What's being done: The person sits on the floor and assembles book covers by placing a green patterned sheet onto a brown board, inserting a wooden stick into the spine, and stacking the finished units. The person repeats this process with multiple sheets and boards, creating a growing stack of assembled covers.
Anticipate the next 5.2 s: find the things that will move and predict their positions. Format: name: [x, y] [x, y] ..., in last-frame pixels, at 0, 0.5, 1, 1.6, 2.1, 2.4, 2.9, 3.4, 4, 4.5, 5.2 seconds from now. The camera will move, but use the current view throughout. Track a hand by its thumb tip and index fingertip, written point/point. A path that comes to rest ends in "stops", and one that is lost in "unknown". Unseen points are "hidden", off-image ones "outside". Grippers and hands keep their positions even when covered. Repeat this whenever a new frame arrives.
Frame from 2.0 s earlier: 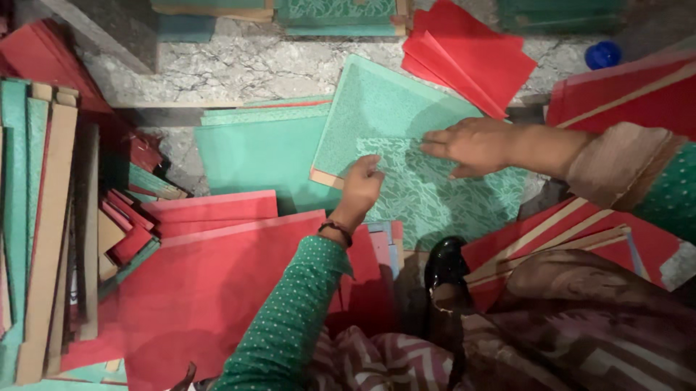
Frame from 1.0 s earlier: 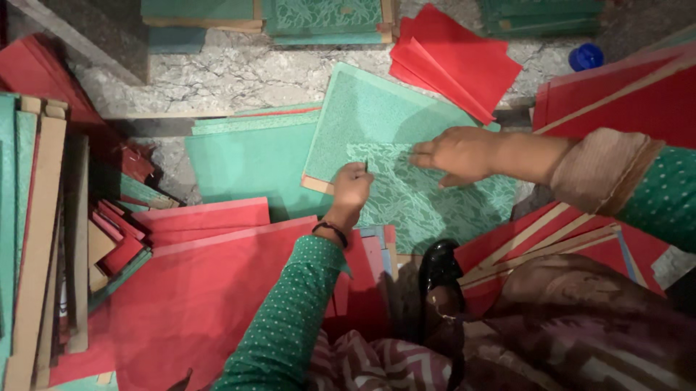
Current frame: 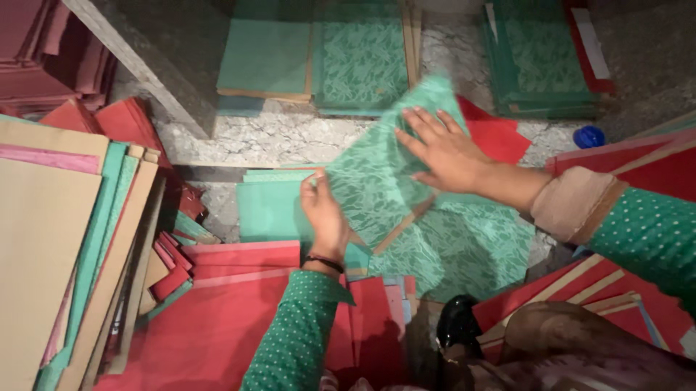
green patterned cover with brown spine: [386, 165] [338, 141] [289, 116] [261, 66] [253, 50] [260, 59] stops
green patterned cover with brown spine: [462, 244] [462, 244] [462, 244] [462, 244] [462, 244] [462, 244] [462, 244] [462, 244] [428, 231] [436, 236] [404, 208]
left hand: [320, 175]/[325, 176] [282, 184]/[284, 178] [241, 162]/[240, 153] [255, 154]/[254, 147] [264, 156]/[264, 150] [274, 157]/[274, 149] [331, 166]/[327, 156] [347, 185]/[340, 169] [340, 187]/[336, 174] [344, 182]/[341, 169] [314, 185]/[312, 178]
right hand: [416, 179]/[399, 130] [386, 215]/[361, 176] [361, 151]/[335, 127] [327, 111]/[304, 85] [307, 113]/[303, 79] [320, 122]/[308, 95] [374, 176]/[369, 152] [412, 203]/[413, 171] [405, 212]/[404, 190] [395, 210]/[412, 201] [353, 190]/[363, 174]

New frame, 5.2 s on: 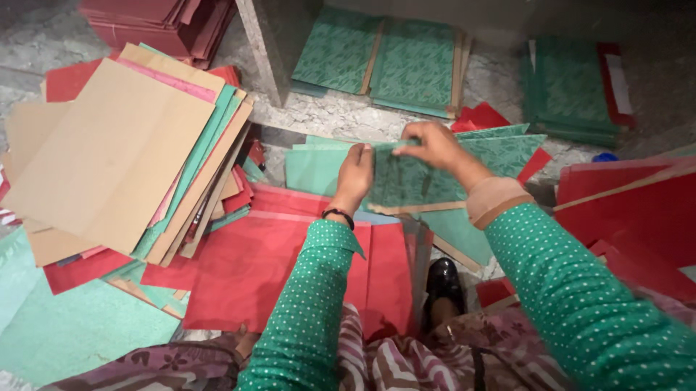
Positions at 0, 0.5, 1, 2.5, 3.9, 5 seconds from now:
green patterned cover with brown spine: [435, 176] [377, 177] [257, 85] [386, 94] [417, 68] [418, 66]
left hand: [368, 147]/[365, 145] [333, 130]/[334, 138] [211, 115]/[225, 117] [383, 131]/[376, 137] [306, 133]/[323, 112] [307, 148]/[321, 132]
right hand: [398, 156]/[407, 146] [363, 136]/[371, 121] [350, 122]/[366, 101] [402, 126]/[402, 126] [427, 94]/[423, 105] [449, 84]/[427, 102]

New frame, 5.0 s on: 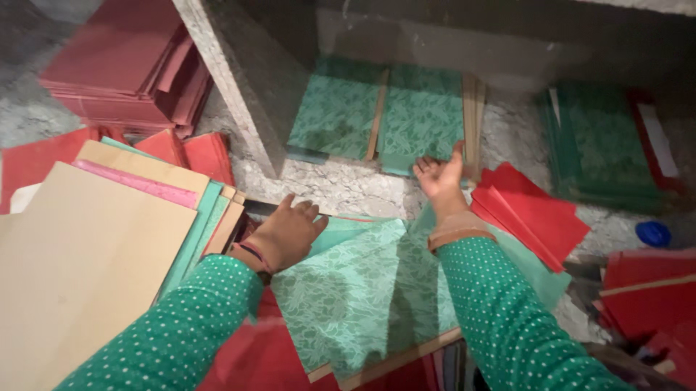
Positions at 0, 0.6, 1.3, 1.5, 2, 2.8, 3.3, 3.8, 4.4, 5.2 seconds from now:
green patterned cover with brown spine: [381, 299] [381, 299] [379, 308] [382, 306] [378, 309] [349, 349] [312, 382] [307, 381] [315, 366] [303, 243]
left hand: [305, 242]/[320, 219] [294, 255]/[310, 235] [326, 325]/[337, 307] [315, 339]/[340, 314] [276, 332]/[292, 315] [280, 309]/[291, 287] [272, 274]/[261, 225] [269, 259]/[258, 234] [286, 273]/[269, 230] [240, 217]/[234, 209]
right hand: [461, 141]/[434, 154] [376, 150]/[369, 156] [404, 251]/[416, 241] [413, 248]/[431, 235] [415, 250]/[436, 245] [354, 232]/[373, 218] [308, 247]/[311, 228] [307, 259]/[303, 220] [323, 235]/[345, 213] [372, 195]/[368, 202]

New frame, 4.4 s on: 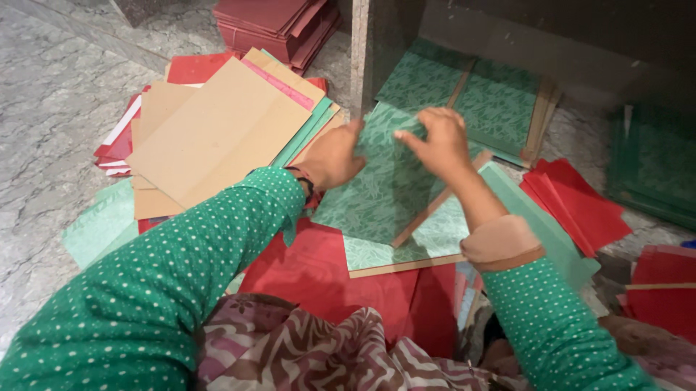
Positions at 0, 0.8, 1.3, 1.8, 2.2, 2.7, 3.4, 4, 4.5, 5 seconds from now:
green patterned cover with brown spine: [389, 179] [409, 92] [395, 109] [448, 79] [434, 84] [433, 72] [426, 47] [425, 46] [427, 38] [424, 30]
left hand: [361, 158]/[358, 122] [351, 90]/[346, 87] [345, 98]/[338, 84] [373, 111]/[367, 101] [370, 130]/[359, 117] [375, 149]/[395, 134] [361, 157]/[376, 144] stops
right hand: [397, 136]/[418, 124] [438, 129]/[431, 139] [425, 162]/[420, 159] [488, 164]/[456, 150] [451, 165]/[446, 157] [439, 137]/[440, 134] [441, 113]/[441, 113] [432, 113]/[430, 119] [445, 109]/[440, 112] [438, 116]/[441, 113]

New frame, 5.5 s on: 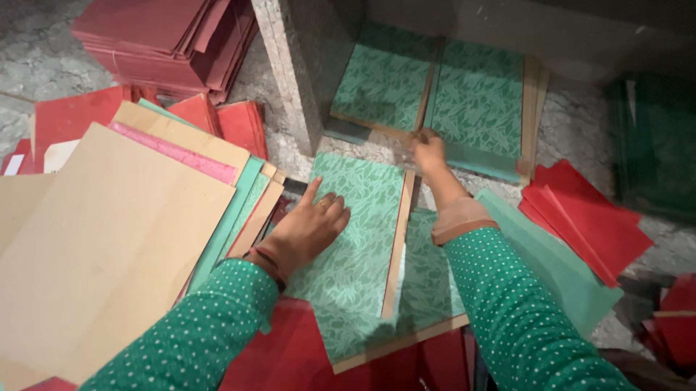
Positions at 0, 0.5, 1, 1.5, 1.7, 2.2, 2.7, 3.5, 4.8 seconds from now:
green patterned cover with brown spine: [385, 80] [399, 105] stops
green patterned cover with brown spine: [352, 234] [351, 231] [351, 234] [375, 216] [390, 193] [406, 215] [422, 175] [480, 108] [491, 110]
left hand: [330, 227]/[342, 210] [333, 243]/[347, 223] [328, 261]/[338, 247] [309, 298]/[348, 252] [319, 290]/[364, 246] [325, 237]/[336, 209] [354, 209]/[376, 182] [364, 234]/[387, 209] [354, 230]/[372, 207]
right hand: [410, 139]/[412, 131] [408, 184]/[410, 187] [395, 208]/[397, 206] [411, 189]/[409, 187] [444, 177]/[440, 172] [502, 202]/[436, 178] [427, 183]/[431, 165] [481, 150]/[469, 147] [470, 136]/[469, 130]

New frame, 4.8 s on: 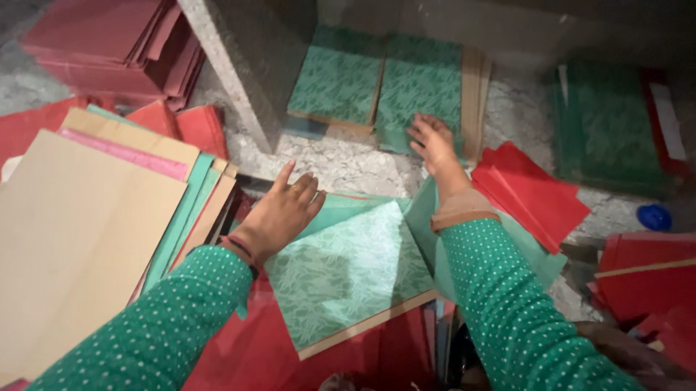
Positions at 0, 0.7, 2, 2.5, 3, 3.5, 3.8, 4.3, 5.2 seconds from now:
green patterned cover with brown spine: [422, 93] [420, 112] [420, 112] [420, 112] [420, 112] [420, 112] [420, 112] hidden hidden
green patterned cover with brown spine: [350, 278] [353, 288] [310, 300] [289, 248] [323, 182] [315, 154] [339, 132] [422, 104] [418, 82]
left hand: [305, 214]/[322, 191] [287, 252]/[300, 228] [261, 256]/[275, 217] [275, 197]/[259, 188] [303, 139]/[288, 140] [283, 126]/[271, 130] [303, 136]/[292, 118] [325, 176]/[327, 146] [317, 173]/[322, 160]
right hand: [420, 123]/[420, 118] [379, 239]/[378, 208] [338, 212]/[343, 186] [342, 157]/[324, 92] [414, 297]/[360, 228] [397, 216]/[370, 186] [401, 186]/[386, 159] [436, 148]/[432, 132] [380, 126]/[385, 119]

